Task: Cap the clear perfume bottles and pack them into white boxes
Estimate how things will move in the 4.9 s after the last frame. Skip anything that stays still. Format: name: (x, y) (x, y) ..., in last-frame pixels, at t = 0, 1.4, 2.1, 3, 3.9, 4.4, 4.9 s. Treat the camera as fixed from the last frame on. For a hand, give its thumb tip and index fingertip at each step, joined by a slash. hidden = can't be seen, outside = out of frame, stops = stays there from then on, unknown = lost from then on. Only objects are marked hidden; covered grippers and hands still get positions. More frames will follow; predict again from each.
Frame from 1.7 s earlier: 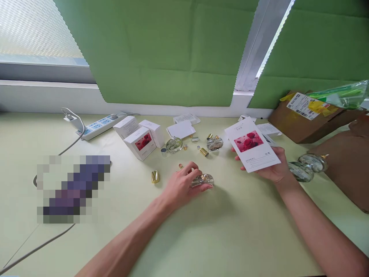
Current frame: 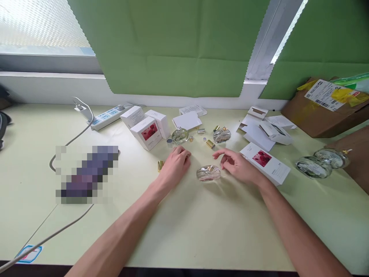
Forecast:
left hand: (188, 158)/(192, 157) (208, 161)/(210, 155) (209, 165)/(216, 161) (210, 169)/(216, 162) (210, 168)/(214, 163) (210, 169)/(216, 161) (211, 174)/(211, 153)
right hand: (225, 165)/(213, 159) (202, 172)/(202, 167) (201, 174)/(199, 165) (201, 174)/(199, 166) (202, 173)/(201, 168) (206, 181)/(200, 163) (213, 153)/(206, 145)

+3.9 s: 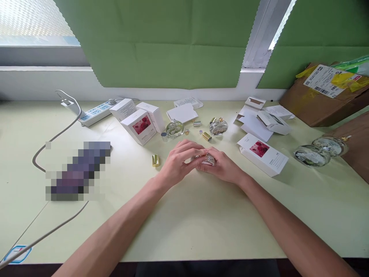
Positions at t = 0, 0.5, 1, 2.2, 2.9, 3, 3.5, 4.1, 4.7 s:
clear glass perfume bottle: (208, 161) (208, 162) (203, 160) (203, 161) (202, 161) (202, 161) (201, 161) (200, 162) (204, 160)
gold perfume cap: (206, 136) (206, 136) (206, 134) (218, 139) (202, 151) stops
left hand: (205, 160)/(209, 155) (205, 161)/(211, 153) (207, 167)/(207, 145) (208, 166)/(205, 156) (209, 165)/(205, 159) (209, 165)/(206, 158) (209, 165)/(205, 156) (207, 162)/(203, 152) (204, 160)/(210, 147)
right hand: (197, 165)/(197, 161) (201, 174)/(196, 155) (209, 146)/(202, 137) (221, 137)/(215, 130) (206, 154)/(202, 145) (206, 155)/(201, 146) (205, 158)/(200, 151) (211, 156)/(200, 148) (199, 168)/(200, 161)

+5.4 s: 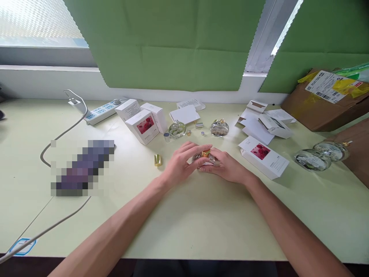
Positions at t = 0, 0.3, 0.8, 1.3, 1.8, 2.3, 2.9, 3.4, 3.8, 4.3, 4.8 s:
clear glass perfume bottle: (205, 160) (205, 160) (204, 160) (193, 148) stops
white perfume box with red flower picture: (264, 157) (264, 157) (262, 156) (253, 160) (221, 191) (221, 194) (223, 196) (223, 194) (223, 196) (225, 193) (226, 194)
plain white inner box liner: (257, 128) (257, 128) (257, 128) (257, 128) (257, 128) (250, 131) (259, 130) (238, 144) (219, 151) (238, 135) (238, 130)
gold perfume cap: (205, 154) (206, 154) (206, 152) (193, 139) stops
left hand: (207, 161)/(213, 147) (206, 160)/(213, 146) (210, 166)/(204, 154) (198, 151)/(188, 132) (221, 184)/(224, 169) (217, 194)/(226, 171) (220, 194)/(225, 169) (221, 175)/(220, 155) (214, 167)/(214, 163) (219, 170)/(213, 157) (223, 181)/(221, 175)
right hand: (200, 168)/(206, 165) (199, 168)/(204, 165) (245, 156)/(251, 136) (264, 175)/(241, 129) (244, 138)/(243, 128) (241, 139)/(248, 130) (256, 132)/(260, 124) (250, 133)/(241, 125) (232, 150)/(220, 133) (248, 137)/(242, 125) (249, 131)/(241, 119)

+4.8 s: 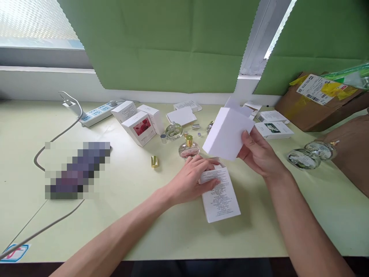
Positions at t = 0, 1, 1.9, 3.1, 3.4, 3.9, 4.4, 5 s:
white perfume box with red flower picture: (220, 193) (218, 169) (216, 170) (214, 167) (216, 167) (215, 167) (216, 161) (216, 160)
plain white inner box liner: (228, 132) (254, 129) (238, 132) (228, 139) (228, 140) (224, 148) (217, 149) (215, 151)
left hand: (218, 182)/(216, 176) (212, 171)/(218, 167) (213, 171)/(208, 166) (210, 169)/(205, 147) (209, 167)/(206, 145) (207, 166)/(209, 146) (207, 165)/(211, 155) (204, 165)/(209, 161)
right hand: (242, 132)/(235, 120) (259, 143)/(258, 120) (241, 145)/(245, 130) (232, 152)/(230, 132) (229, 153)/(226, 135) (226, 161)/(222, 150) (228, 143)/(228, 140) (223, 148)/(222, 138)

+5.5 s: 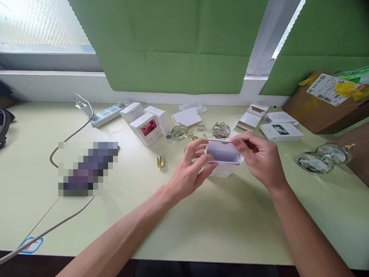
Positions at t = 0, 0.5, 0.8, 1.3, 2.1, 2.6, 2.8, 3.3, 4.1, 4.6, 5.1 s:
clear glass perfume bottle: hidden hidden hidden hidden (194, 149) (214, 164) (218, 172) (260, 155) (231, 177) (249, 161) (251, 122)
white perfume box with red flower picture: (223, 162) (224, 166) (225, 166) (228, 165) (238, 154) (237, 153) (237, 153) (237, 153) (237, 153) (237, 153) (228, 152)
plain white inner box liner: (223, 153) (224, 157) (227, 157) (229, 155) (242, 146) (238, 142) (238, 142) (238, 142) (238, 142) (238, 142) (232, 142)
gold perfume cap: (195, 138) (195, 138) (195, 138) (195, 138) (193, 140) (217, 159) (226, 166) (287, 136) (242, 159) (268, 142) (277, 101)
left hand: (212, 167)/(217, 162) (216, 169)/(221, 150) (217, 170)/(221, 150) (215, 171)/(218, 150) (199, 151)/(191, 137) (218, 173)/(217, 145) (225, 183)/(220, 144) (222, 181)/(222, 145) (229, 184)/(224, 172) (250, 176)/(245, 153) (221, 150)/(227, 149)
right hand: (233, 142)/(229, 145) (235, 145)/(229, 149) (235, 143)/(231, 149) (238, 142)/(234, 144) (261, 128)/(255, 128) (237, 171)/(240, 148) (223, 180)/(218, 165) (270, 143)/(270, 137) (245, 160)/(239, 152) (265, 156)/(258, 127) (265, 119)/(273, 97)

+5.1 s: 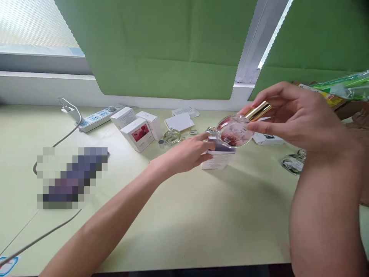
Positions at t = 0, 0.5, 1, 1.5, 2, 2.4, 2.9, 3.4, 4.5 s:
clear glass perfume bottle: (235, 132) (217, 132) (219, 141) (216, 143) (214, 143) (210, 143) stops
white perfume box with red flower picture: (218, 157) (213, 156) (212, 158) (212, 158) (212, 159) (212, 158) (212, 158) (211, 158) (208, 157)
gold perfume cap: (258, 112) (237, 116) (235, 127) (231, 130) (223, 131) (218, 133) (217, 133) (215, 134) (212, 135)
left hand: (212, 155)/(218, 154) (205, 155)/(210, 149) (205, 156)/(207, 152) (209, 152)/(207, 143) (212, 150)/(213, 138) (213, 148)/(213, 140) (212, 146)/(211, 140) (214, 145)/(213, 141) (211, 146)/(210, 142)
right hand: (249, 128)/(254, 108) (228, 131)/(234, 115) (229, 136)/(228, 126) (224, 141)/(223, 132) (220, 141)/(215, 134) (216, 142)/(212, 137) (214, 144)/(211, 138) (215, 144)/(211, 139) (218, 144)/(226, 154)

